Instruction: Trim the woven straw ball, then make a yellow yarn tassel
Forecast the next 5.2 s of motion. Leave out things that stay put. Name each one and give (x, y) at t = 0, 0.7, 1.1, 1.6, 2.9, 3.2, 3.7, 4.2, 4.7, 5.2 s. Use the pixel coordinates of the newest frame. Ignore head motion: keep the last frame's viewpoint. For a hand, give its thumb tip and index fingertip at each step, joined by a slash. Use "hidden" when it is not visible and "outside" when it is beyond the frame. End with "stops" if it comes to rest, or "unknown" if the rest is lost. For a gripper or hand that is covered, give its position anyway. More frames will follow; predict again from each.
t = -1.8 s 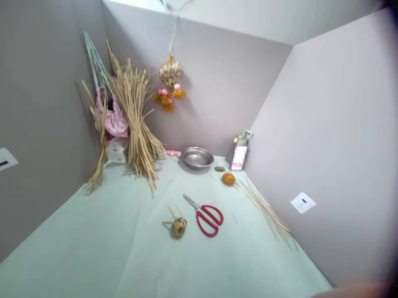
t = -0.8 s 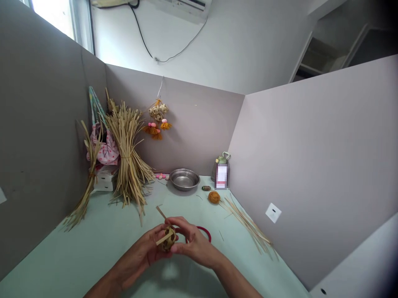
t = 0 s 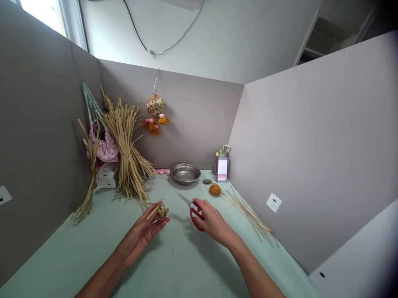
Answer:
small woven straw ball: (161, 213) (158, 215) (160, 220) (160, 223) (173, 224) (175, 226) (173, 226) (157, 212) (161, 218) (162, 225)
red-handled scissors: (194, 211) (183, 225) (184, 223) (181, 229) (183, 223) (183, 226) (185, 225) (186, 220) (184, 223) (182, 228)
left hand: (156, 212)/(161, 202) (162, 218)/(162, 206) (162, 221)/(166, 209) (163, 221)/(164, 217) (173, 232)/(173, 215) (172, 234)/(177, 216) (172, 236)/(173, 216) (157, 216)/(157, 203) (164, 223)/(167, 212) (164, 226)/(169, 217)
right hand: (197, 218)/(191, 203) (179, 235)/(177, 217) (182, 230)/(177, 215) (183, 233)/(174, 222) (176, 226)/(173, 215) (181, 222)/(172, 225) (174, 228)/(175, 214) (180, 228)/(180, 213) (179, 233)/(178, 216) (180, 234)/(175, 221)

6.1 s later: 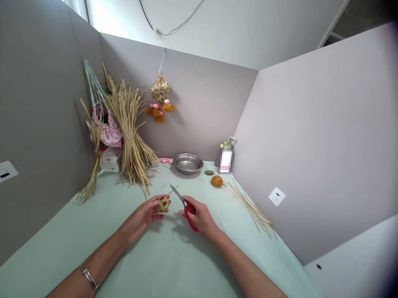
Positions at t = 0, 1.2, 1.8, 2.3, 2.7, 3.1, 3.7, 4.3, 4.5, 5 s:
small woven straw ball: (164, 204) (174, 216) (174, 210) (174, 208) (169, 203) (163, 197) (164, 200) (161, 204) (162, 205) (161, 208)
left hand: (160, 199)/(169, 196) (173, 211)/(178, 210) (174, 214)/(173, 203) (174, 217)/(172, 201) (166, 203)/(169, 198) (160, 200)/(163, 193) (159, 198)/(166, 199) (158, 199)/(167, 193) stops
right hand: (179, 211)/(179, 203) (179, 213)/(180, 200) (182, 208)/(181, 201) (179, 211)/(178, 203) (178, 209)/(179, 201) (176, 217)/(176, 203) (177, 211)/(179, 203) (174, 221)/(175, 204) (175, 220)/(177, 204) (180, 215)/(178, 204)

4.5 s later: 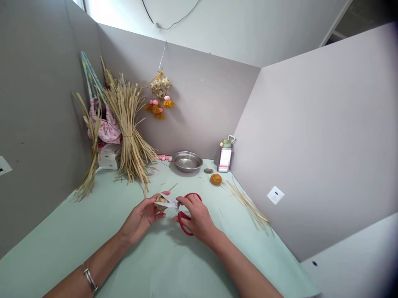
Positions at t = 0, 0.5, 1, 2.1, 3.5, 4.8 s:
small woven straw ball: (161, 203) (161, 205) (163, 201) (164, 210) (172, 209) (172, 209)
left hand: (158, 198)/(168, 191) (158, 199)/(168, 193) (158, 198)/(168, 195) (162, 198)/(169, 206) (175, 220)/(172, 200) (172, 216)/(173, 202)
right hand: (174, 217)/(176, 202) (180, 213)/(177, 201) (179, 206)/(181, 201) (175, 217)/(175, 202) (178, 206)/(178, 199) (179, 210)/(177, 200)

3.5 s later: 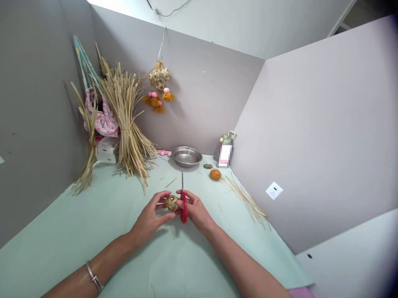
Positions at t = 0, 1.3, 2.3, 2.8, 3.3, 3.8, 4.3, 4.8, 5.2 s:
left hand: (174, 214)/(171, 194) (171, 210)/(172, 197) (172, 204)/(175, 194) (172, 206)/(173, 195) (173, 207)/(173, 199) (172, 205)/(173, 196) (169, 204)/(169, 200) (169, 207)/(171, 207) (168, 208)/(171, 209)
right hand: (178, 200)/(177, 193) (178, 204)/(176, 194) (175, 210)/(176, 190) (175, 209)/(178, 189) (176, 204)/(178, 190) stops

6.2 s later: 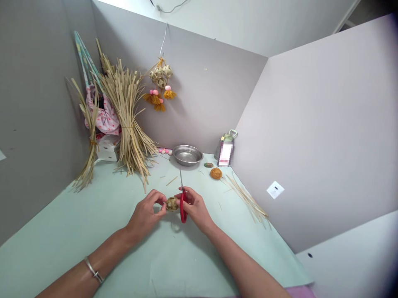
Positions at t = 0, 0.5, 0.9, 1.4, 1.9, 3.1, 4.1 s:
left hand: (164, 205)/(165, 205) (165, 201)/(165, 204) (168, 203)/(168, 198) (169, 205)/(169, 195) (170, 209)/(171, 201) (168, 201)/(171, 193) (169, 204)/(168, 192)
right hand: (175, 201)/(178, 191) (178, 199)/(179, 190) (177, 199)/(181, 190) (178, 199)/(182, 189) (176, 206)/(176, 195) (180, 201)/(184, 185) (179, 199)/(182, 191)

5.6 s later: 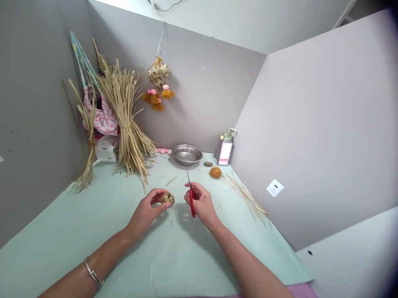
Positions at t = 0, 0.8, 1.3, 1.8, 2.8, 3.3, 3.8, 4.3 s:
small woven straw ball: (167, 199) (163, 193) (160, 188) (155, 186) (160, 189) (172, 201) (175, 203) (162, 191)
red-handled scissors: (191, 195) (181, 205) (183, 201) (180, 202) (189, 196) (187, 196) stops
left hand: (171, 201)/(169, 194) (158, 187)/(166, 193) (155, 187)/(159, 187) (155, 186)/(153, 181) (158, 187)/(160, 189) (167, 195)/(175, 204) (172, 203)/(176, 194) (157, 189)/(167, 188)
right hand: (185, 197)/(185, 187) (173, 207)/(175, 203) (177, 201)/(180, 192) (179, 204)/(180, 196) (179, 198)/(183, 190) (176, 201)/(178, 189) (181, 195)/(177, 194) (177, 200)/(179, 187)

